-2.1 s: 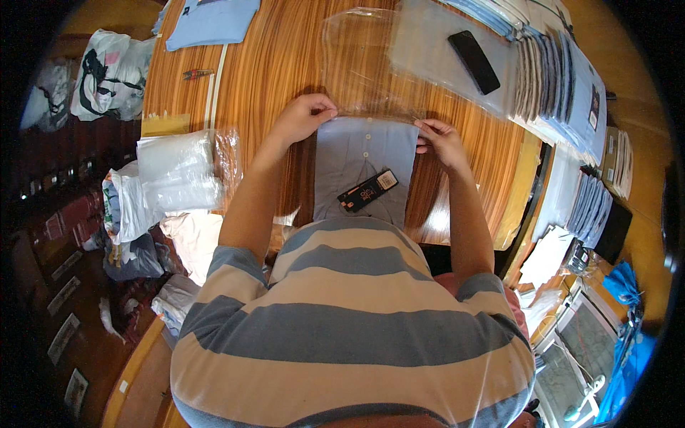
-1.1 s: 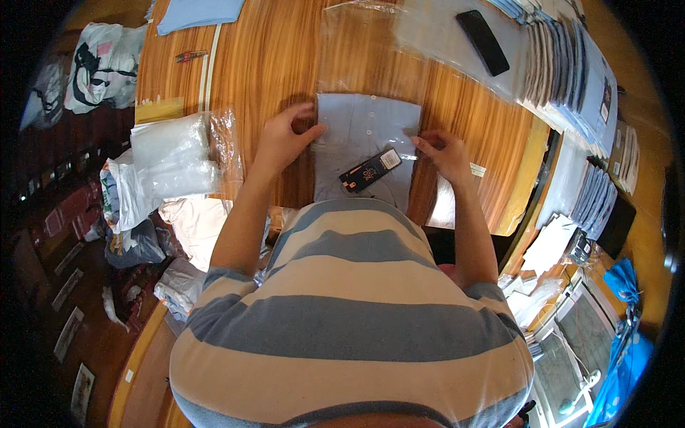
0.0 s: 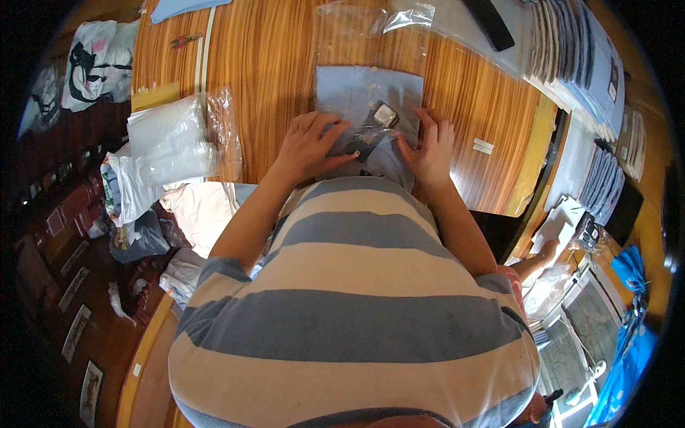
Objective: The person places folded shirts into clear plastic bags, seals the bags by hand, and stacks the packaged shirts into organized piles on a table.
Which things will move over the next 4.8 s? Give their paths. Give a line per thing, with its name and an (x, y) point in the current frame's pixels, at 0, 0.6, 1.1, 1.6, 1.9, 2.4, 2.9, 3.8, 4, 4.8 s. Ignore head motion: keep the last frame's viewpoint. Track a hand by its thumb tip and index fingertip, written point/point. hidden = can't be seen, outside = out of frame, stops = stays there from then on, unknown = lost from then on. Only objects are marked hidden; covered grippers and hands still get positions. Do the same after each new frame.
folded light blue shirt with tag: (367, 121) (367, 122) (362, 87) (359, 79) (357, 111) (384, 122) (337, 94) (344, 76) (336, 70) (347, 66)
clear plastic bag: (370, 86) (368, 101) (358, 81) (361, 81) (356, 112) (386, 123) (346, 97) (349, 86) (342, 81) (353, 79)
left hand: (347, 156)/(347, 124) (309, 168)/(314, 165) (387, 151)/(389, 137) (372, 188)/(389, 139) (337, 185)/(352, 167) (333, 89)/(334, 49) (386, 120)/(388, 86) (396, 120)/(410, 103) (391, 115)/(405, 99) (408, 131)/(429, 121)
right hand: (401, 133)/(419, 111) (413, 175)/(417, 168) (442, 148)/(435, 145) (386, 124)/(382, 131) (380, 172)/(375, 172) (420, 144)/(433, 121) (436, 157)/(451, 153) (421, 133)/(426, 123) (422, 135)/(421, 121) (433, 165)/(428, 149)

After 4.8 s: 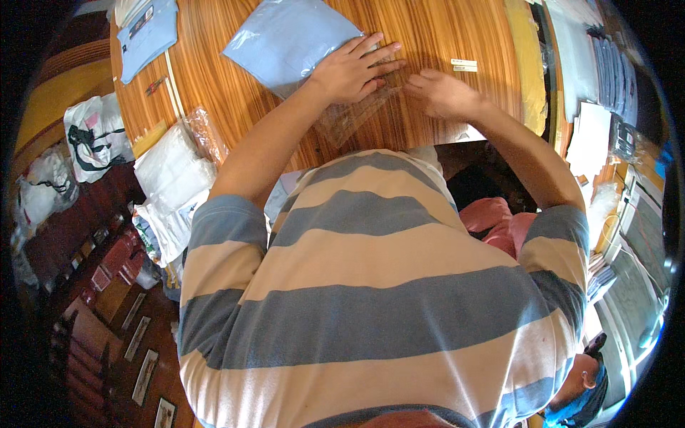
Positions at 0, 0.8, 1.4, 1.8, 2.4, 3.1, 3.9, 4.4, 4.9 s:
folded light blue shirt with tag: (296, 45) (303, 45) (303, 43) (309, 42) (313, 42) (318, 45) (331, 72) (331, 72) (324, 54)
clear plastic bag: (305, 53) (308, 54) (310, 53) (314, 53) (314, 54) (320, 55) (334, 81) (328, 73) (324, 55)
left hand: (382, 80)/(399, 62) (362, 88)/(380, 67) (366, 89)/(384, 67) (369, 93)/(387, 69) (369, 89)/(389, 69) (371, 90)/(391, 70) (315, 163)/(329, 140) (290, 107)/(296, 102) (281, 78)/(282, 86)
right hand: (421, 103)/(410, 90) (397, 109)/(390, 100) (400, 105)/(392, 93) (376, 121)/(367, 101) (376, 137)/(367, 121) (359, 145)/(350, 131) (412, 150)/(391, 136) (387, 89)/(388, 91) (385, 52)/(381, 62)

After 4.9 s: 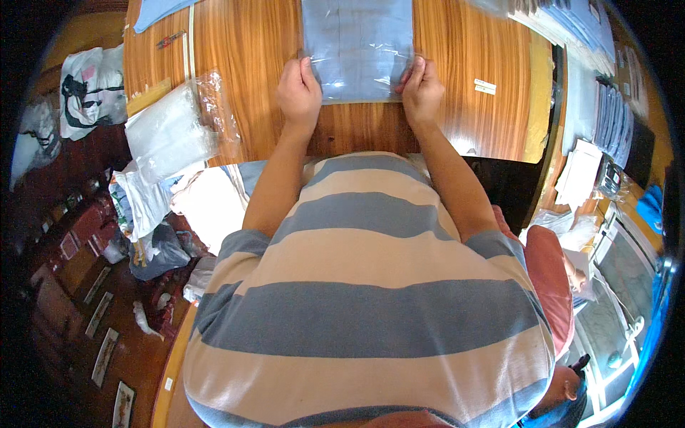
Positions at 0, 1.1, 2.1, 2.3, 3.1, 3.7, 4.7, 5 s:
folded light blue shirt with tag: (358, 46) (361, 63) (360, 48) (354, 48) (373, 35) (485, 81) (530, 69) (530, 69)
clear plastic bag: (358, 46) (364, 62) (364, 44) (357, 45) (374, 35) (486, 81) (530, 69) (530, 69)
folded light blue shirt with tag: (163, 10) (163, 10) (163, 10) (163, 10) (163, 10) (163, 10) (163, 10) outside
left hand: (310, 58)/(307, 67) (320, 70)/(340, 40) (355, 62)/(343, 30) (354, 64)/(340, 31) (317, 54)/(311, 42) (434, 94)/(430, 88) (261, 17)/(278, 12) (219, 0)/outside
right hand: (416, 58)/(408, 67) (368, 63)/(366, 34) (348, 61)/(367, 28) (348, 60)/(364, 27) (426, 62)/(432, 50) (445, 107)/(469, 86) outside outside

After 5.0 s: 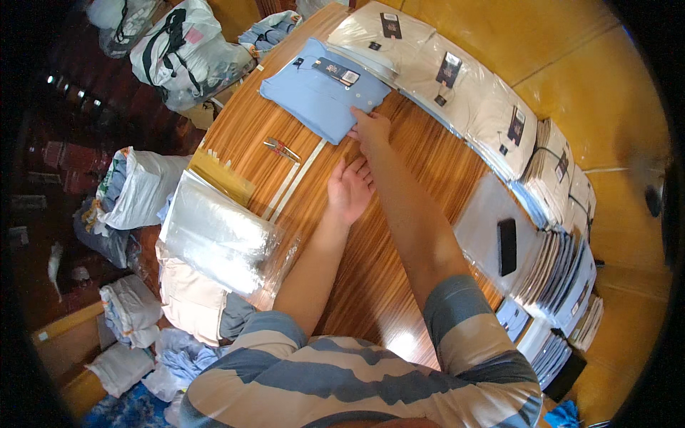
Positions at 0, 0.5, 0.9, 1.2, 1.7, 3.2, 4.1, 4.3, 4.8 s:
folded light blue shirt with tag: (324, 89) (379, 190) (377, 311) (373, 323) (371, 324) (396, 323) (400, 316) (400, 312) (380, 323)
left hand: (344, 156)/(371, 153) (330, 176)/(359, 159) (344, 291)/(351, 283) (343, 299)/(342, 285) (339, 293)/(339, 285) (397, 312)/(398, 302) (393, 323)/(391, 318) (385, 332)/(382, 329) (409, 333)/(408, 325)
right hand: (351, 105)/(356, 110) (414, 224)/(414, 222) (412, 323)/(416, 321) (390, 314)/(394, 300) (382, 318)/(386, 300) (413, 312)/(418, 308) (441, 266)/(446, 260) (419, 234)/(425, 227) (275, 151)/(291, 135)

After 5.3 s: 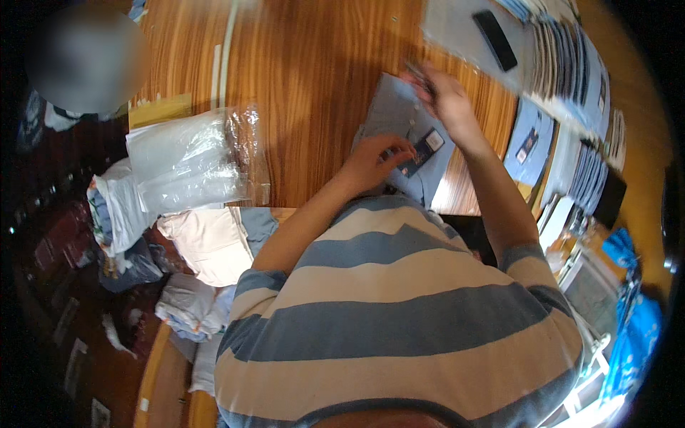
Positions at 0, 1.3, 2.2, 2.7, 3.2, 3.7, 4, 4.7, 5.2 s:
red-handled thread snips: (418, 77) (410, 132) (417, 120) (291, 68) stops
left hand: (409, 158)/(410, 155) (399, 158)/(401, 154) (370, 187)/(368, 189) (331, 192)/(322, 191) (349, 194)/(335, 192) (347, 191)/(334, 192) (347, 189)/(333, 188) (345, 176)/(339, 173) (360, 165)/(342, 163)
right hand: (420, 64)/(407, 76) (410, 123)/(405, 144) (420, 114)/(413, 136) (290, 78)/(292, 51) (411, 156)/(426, 168) (419, 148)/(426, 151) (425, 157)/(429, 155) (422, 187)/(422, 188) (455, 32)/(458, 32)

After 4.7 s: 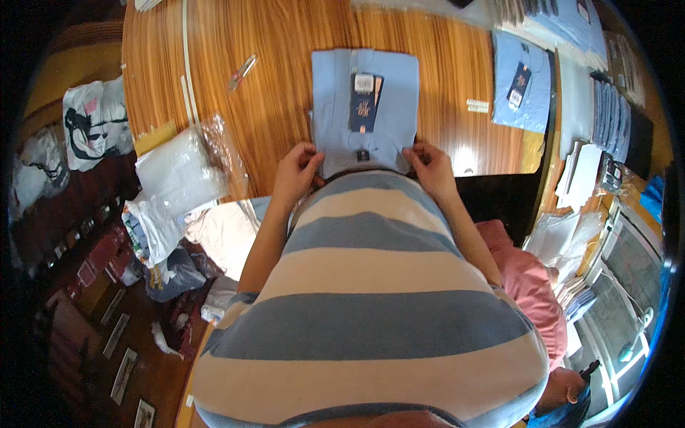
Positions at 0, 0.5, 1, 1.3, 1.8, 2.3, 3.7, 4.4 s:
clear plastic bag: hidden outside outside outside (394, 19) (346, 5) (339, 19) (349, 33)
left hand: (321, 157)/(317, 156) (325, 143)/(311, 146) (408, 8)/outside outside outside (320, 41)/(318, 38) (309, 60)/(308, 57) (317, 76)/(315, 76)
right hand: (406, 153)/(411, 154) outside outside unknown

